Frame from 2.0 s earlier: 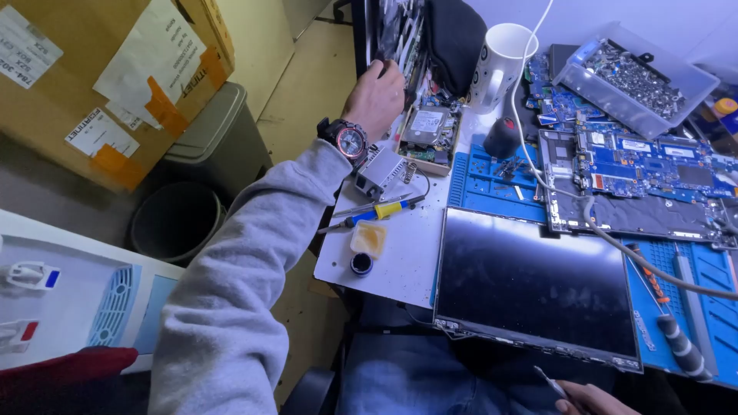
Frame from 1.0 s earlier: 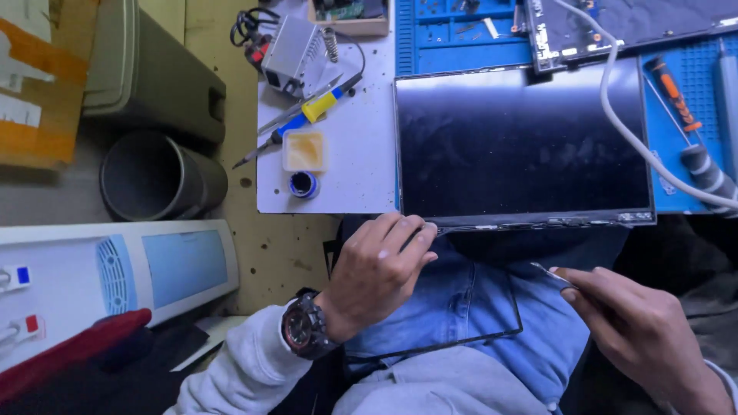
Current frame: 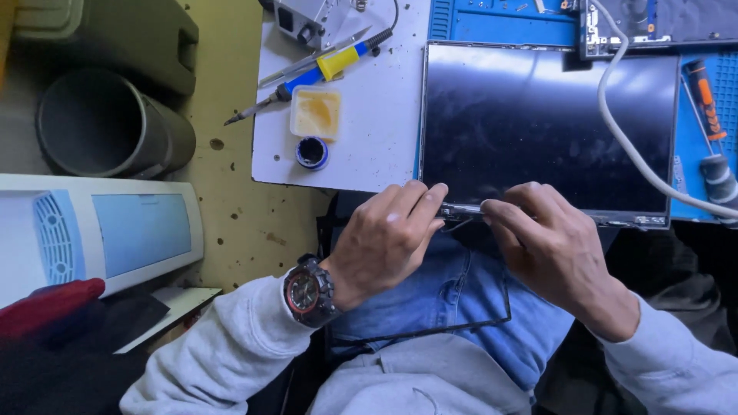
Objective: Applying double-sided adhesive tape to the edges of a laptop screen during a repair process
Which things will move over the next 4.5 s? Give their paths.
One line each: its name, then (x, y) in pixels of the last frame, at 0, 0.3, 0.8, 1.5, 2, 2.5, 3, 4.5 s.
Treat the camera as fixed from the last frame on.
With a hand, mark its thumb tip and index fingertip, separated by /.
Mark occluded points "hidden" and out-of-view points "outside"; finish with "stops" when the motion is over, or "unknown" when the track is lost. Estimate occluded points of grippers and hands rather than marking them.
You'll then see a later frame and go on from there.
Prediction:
left hand: (440, 220)/(444, 185) (438, 207)/(442, 187) (437, 187)/(435, 195) (441, 191)/(439, 204) (443, 191)/(439, 202) (432, 194)/(437, 196) (428, 191)/(429, 205) (442, 207)/(435, 209)
right hand: (493, 213)/(489, 207) (491, 210)/(485, 203) (489, 207)/(485, 201) (498, 201)/(498, 201) (479, 211)/(480, 200) (482, 203)/(487, 199) (482, 209)/(483, 205) (476, 224)/(474, 213)

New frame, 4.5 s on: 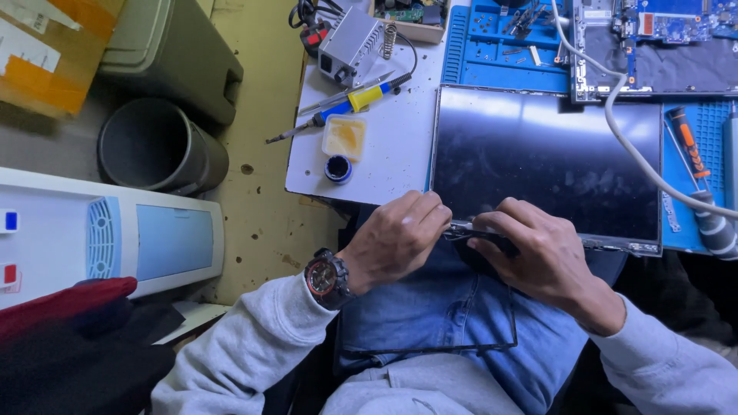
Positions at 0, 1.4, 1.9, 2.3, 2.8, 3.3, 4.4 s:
slim metal craft knife: (468, 227) (485, 224) (479, 222) (477, 235) (472, 254) (467, 244) (486, 229)
left hand: (447, 219)/(441, 221) (435, 217)/(434, 225) (452, 237)/(452, 211) (448, 238)/(450, 212) (443, 236)/(440, 223) (435, 244)/(430, 240) (429, 220)/(422, 240)
right hand: (478, 239)/(476, 228) (523, 222)/(498, 212) (504, 226)/(483, 219) (490, 241)/(486, 232) (493, 256)/(489, 255) (484, 250)/(471, 244) (485, 238)/(488, 224)

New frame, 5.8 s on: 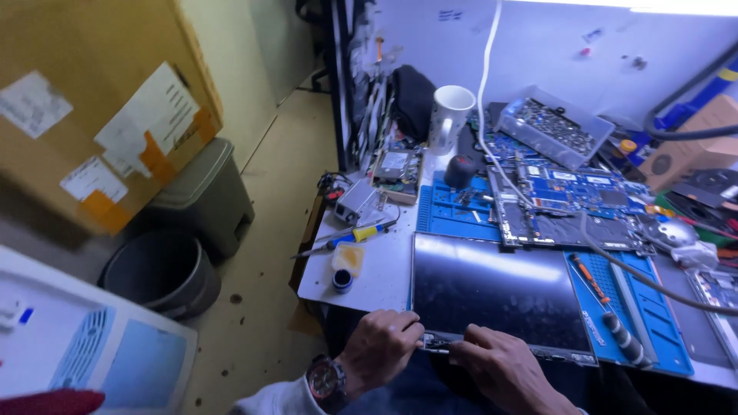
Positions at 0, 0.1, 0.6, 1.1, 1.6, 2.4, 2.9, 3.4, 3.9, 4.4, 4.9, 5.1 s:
slim metal craft knife: (452, 345) (451, 344) (441, 335) (439, 331) (446, 326) (449, 339) (449, 374) (451, 352) (445, 342) (445, 340) (445, 378) (444, 363)
left hand: (421, 343)/(416, 336) (413, 332)/(414, 337) (421, 340)/(418, 323) (420, 341)/(419, 320) (420, 339)/(418, 323) (419, 339)/(416, 323) (420, 339)/(416, 318) (418, 331)/(419, 326) (408, 322)/(408, 329) stops
right hand: (458, 357)/(452, 353) (454, 360)/(453, 343) (448, 336)/(444, 333) (453, 332)/(446, 334) (456, 329)/(454, 323) (469, 340)/(459, 341) (462, 379)/(458, 372) (461, 363)/(452, 350) (448, 354)/(448, 334) (452, 348)/(449, 330) (465, 380)/(452, 370) (466, 363)/(450, 356)

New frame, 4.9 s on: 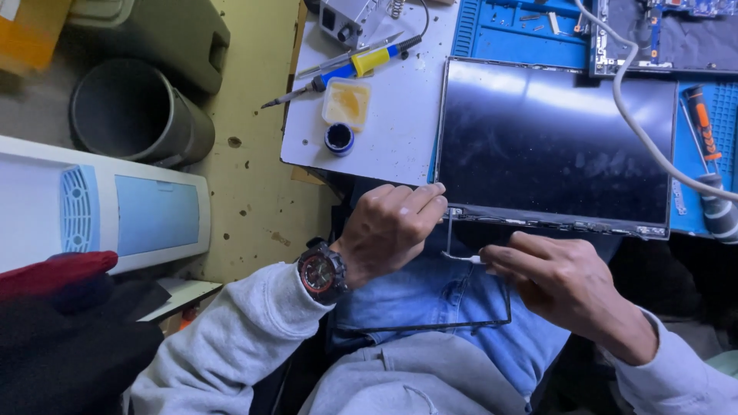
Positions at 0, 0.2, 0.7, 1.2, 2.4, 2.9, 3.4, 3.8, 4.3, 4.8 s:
slim metal craft knife: (476, 259) (476, 241) (475, 230) (477, 218) (490, 232) (486, 225) (485, 225) (488, 222) (495, 226) (504, 232)
left hand: (428, 195)/(436, 201) (428, 197)/(438, 200) (428, 198)/(438, 201) (428, 199)/(438, 202) (448, 227)/(446, 212) (455, 219)/(447, 215) (466, 217)/(458, 212) (465, 215)/(456, 212) (461, 214)/(449, 218) (469, 222)/(458, 225)
right hand: (501, 263)/(486, 251) (504, 242)/(485, 235) (501, 226)/(488, 225) (508, 210)/(491, 213) (497, 235)/(499, 230) (499, 232)/(496, 226) (508, 233)/(493, 229) (521, 237)/(499, 232) (522, 235)/(499, 232) (531, 241)/(506, 228)

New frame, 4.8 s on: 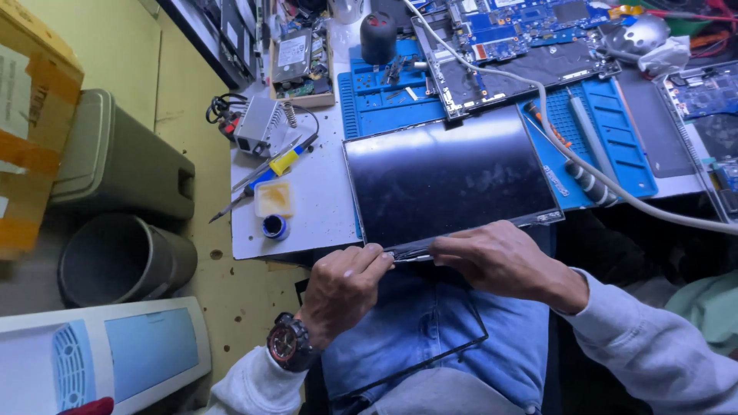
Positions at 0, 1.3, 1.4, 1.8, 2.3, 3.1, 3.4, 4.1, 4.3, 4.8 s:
slim metal craft knife: (427, 257) (418, 246) (416, 246) (426, 247) (418, 248) (410, 244) (412, 246) (421, 248) (418, 254) (413, 256)
left hand: (391, 259)/(386, 264) (379, 255)/(376, 244) (379, 254)/(376, 245) (376, 250)/(375, 251) (389, 248)/(373, 264) (378, 247)/(372, 242) (378, 248)/(372, 246) (379, 257)/(374, 254) (379, 264)/(375, 256) (379, 276)/(364, 270)
right hand: (451, 257)/(426, 254) (428, 249)/(424, 244) (429, 247)/(424, 245) (430, 252)/(427, 239) (428, 243)/(429, 243) (423, 242)/(423, 238) (423, 241)/(429, 246) (421, 254)/(427, 243) (426, 260)/(430, 250) (419, 260)/(428, 254)

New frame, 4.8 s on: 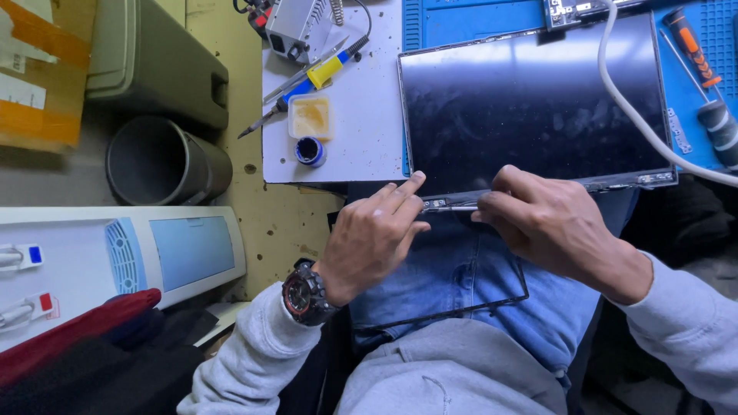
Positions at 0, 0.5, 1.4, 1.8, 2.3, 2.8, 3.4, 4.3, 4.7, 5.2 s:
slim metal craft knife: (470, 207) (466, 200) (464, 195) (460, 196) (457, 207) (456, 201) (455, 202) (454, 204) (457, 196) (456, 197)
roll of clear double-sided tape: hidden hidden hidden hidden hidden (4, 9) (132, 140) (381, 231) (388, 244) (399, 234)
left hand: (426, 225)/(411, 216) (428, 209)/(411, 208) (422, 202)/(422, 197) (429, 201)/(421, 194) (420, 207)/(408, 216) (395, 202)/(385, 197) (209, 161)/outside (325, 218)/(370, 172) (319, 238)/(389, 186) (321, 203)/(396, 179)
right hand: (477, 214)/(490, 208) (475, 199)/(487, 190) (474, 193)/(480, 192) (470, 190)/(482, 192) (461, 208)/(486, 206) (473, 199)/(475, 204) (473, 199)/(475, 202) (470, 202)/(478, 205) (475, 198)/(477, 198) (462, 207)/(475, 199)

